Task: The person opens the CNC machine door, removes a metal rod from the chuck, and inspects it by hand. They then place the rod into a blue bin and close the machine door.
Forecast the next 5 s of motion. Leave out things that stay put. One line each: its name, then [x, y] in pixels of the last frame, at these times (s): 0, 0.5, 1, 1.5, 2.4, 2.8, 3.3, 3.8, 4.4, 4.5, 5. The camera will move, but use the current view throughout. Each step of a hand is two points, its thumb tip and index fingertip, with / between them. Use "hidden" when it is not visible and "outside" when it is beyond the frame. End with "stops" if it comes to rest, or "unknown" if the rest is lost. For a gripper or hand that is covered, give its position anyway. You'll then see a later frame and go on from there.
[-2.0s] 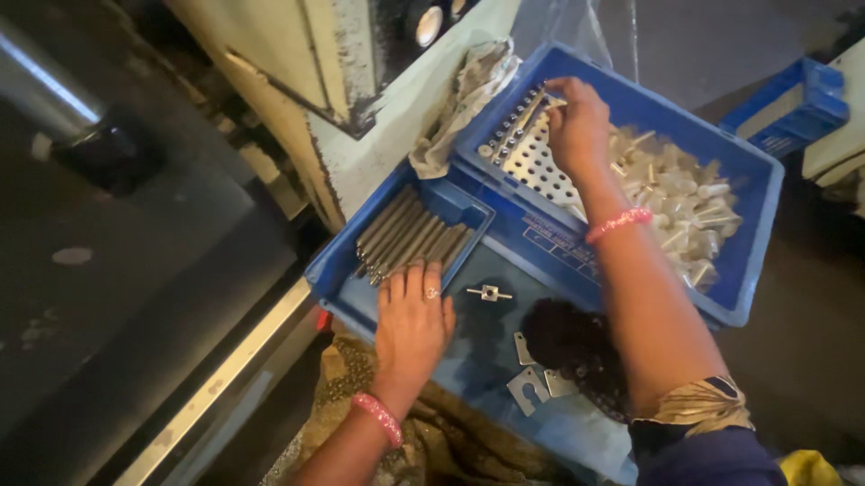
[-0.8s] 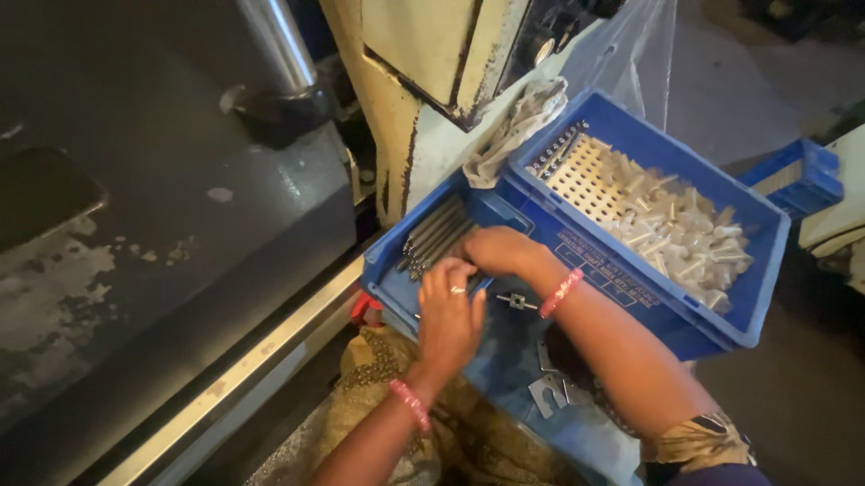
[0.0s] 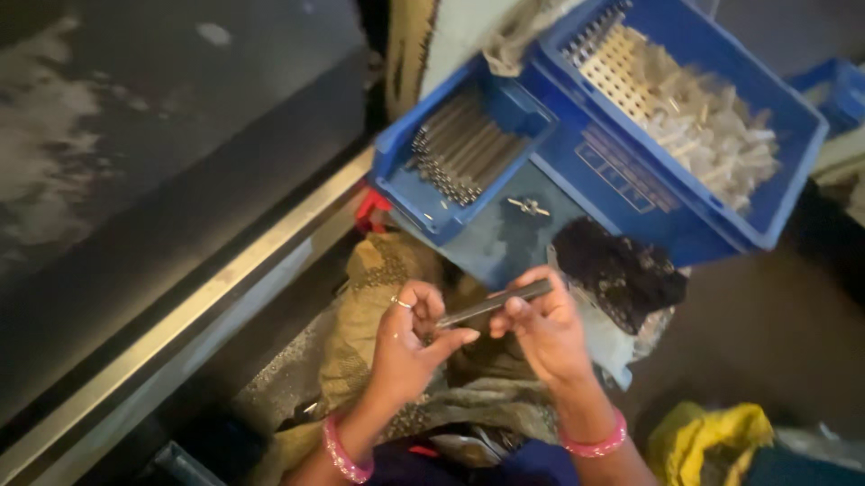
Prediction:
dark metal rod: [493, 304] [494, 376] [593, 248] [544, 187] [495, 221] [485, 218] [488, 226] [506, 314] hidden hidden hidden
left hand: [473, 337]/[440, 315] [496, 417]/[445, 396] [357, 320]/[362, 329] [371, 316]/[377, 320] [332, 312]/[331, 307] outside/[36, 474] [191, 368]/[178, 347] outside outside outside outside
right hand: [513, 301]/[519, 283] [525, 358]/[524, 353] [596, 239]/[605, 242] [536, 184]/[544, 177] [478, 259]/[483, 241] [465, 249]/[472, 233] [471, 254]/[477, 238] [361, 33]/outside outside outside outside

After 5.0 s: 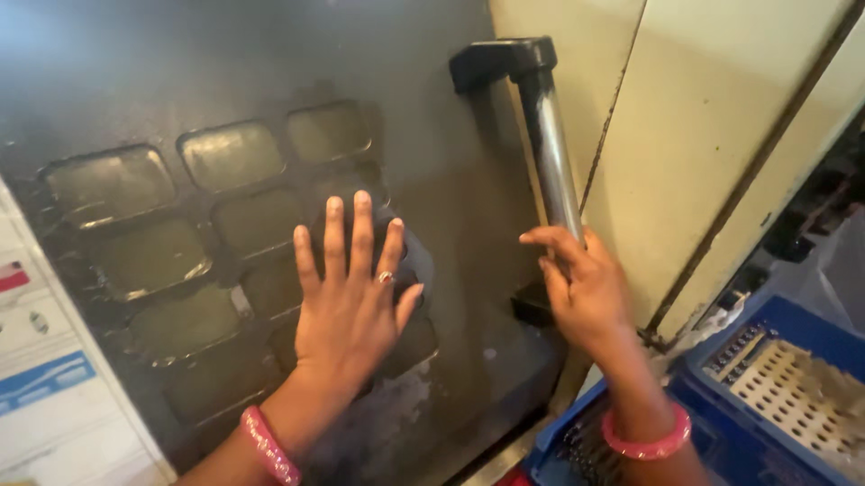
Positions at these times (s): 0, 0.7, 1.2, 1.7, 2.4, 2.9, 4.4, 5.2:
left hand: [417, 290]/[393, 221] [412, 274]/[379, 202] [400, 261]/[377, 198] [400, 262]/[376, 199] [398, 266]/[375, 204] [483, 319]/[469, 288] [469, 413]/[462, 342] [355, 223]/[301, 151]
right hand: [545, 262]/[532, 237] [556, 285]/[564, 214] [553, 276]/[586, 217] [554, 278]/[584, 223] [552, 280]/[583, 227] [544, 274]/[569, 234] [521, 270]/[543, 233] [553, 279]/[575, 243]

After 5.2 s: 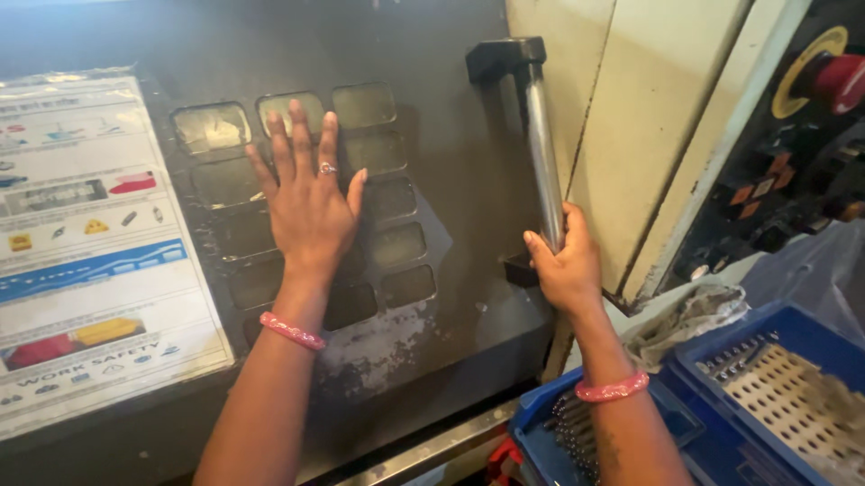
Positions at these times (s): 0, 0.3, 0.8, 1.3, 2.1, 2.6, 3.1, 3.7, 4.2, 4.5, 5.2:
left hand: [365, 172]/[327, 114] [357, 171]/[325, 114] [351, 174]/[322, 117] stops
right hand: [527, 234]/[550, 206] [526, 239]/[548, 210] [526, 241]/[548, 213] [526, 243]/[547, 215] [528, 242]/[551, 213] [527, 242]/[549, 212] [527, 243]/[549, 214] [530, 245]/[551, 216] [531, 246]/[553, 217] [531, 253]/[539, 217] [530, 251]/[540, 222]

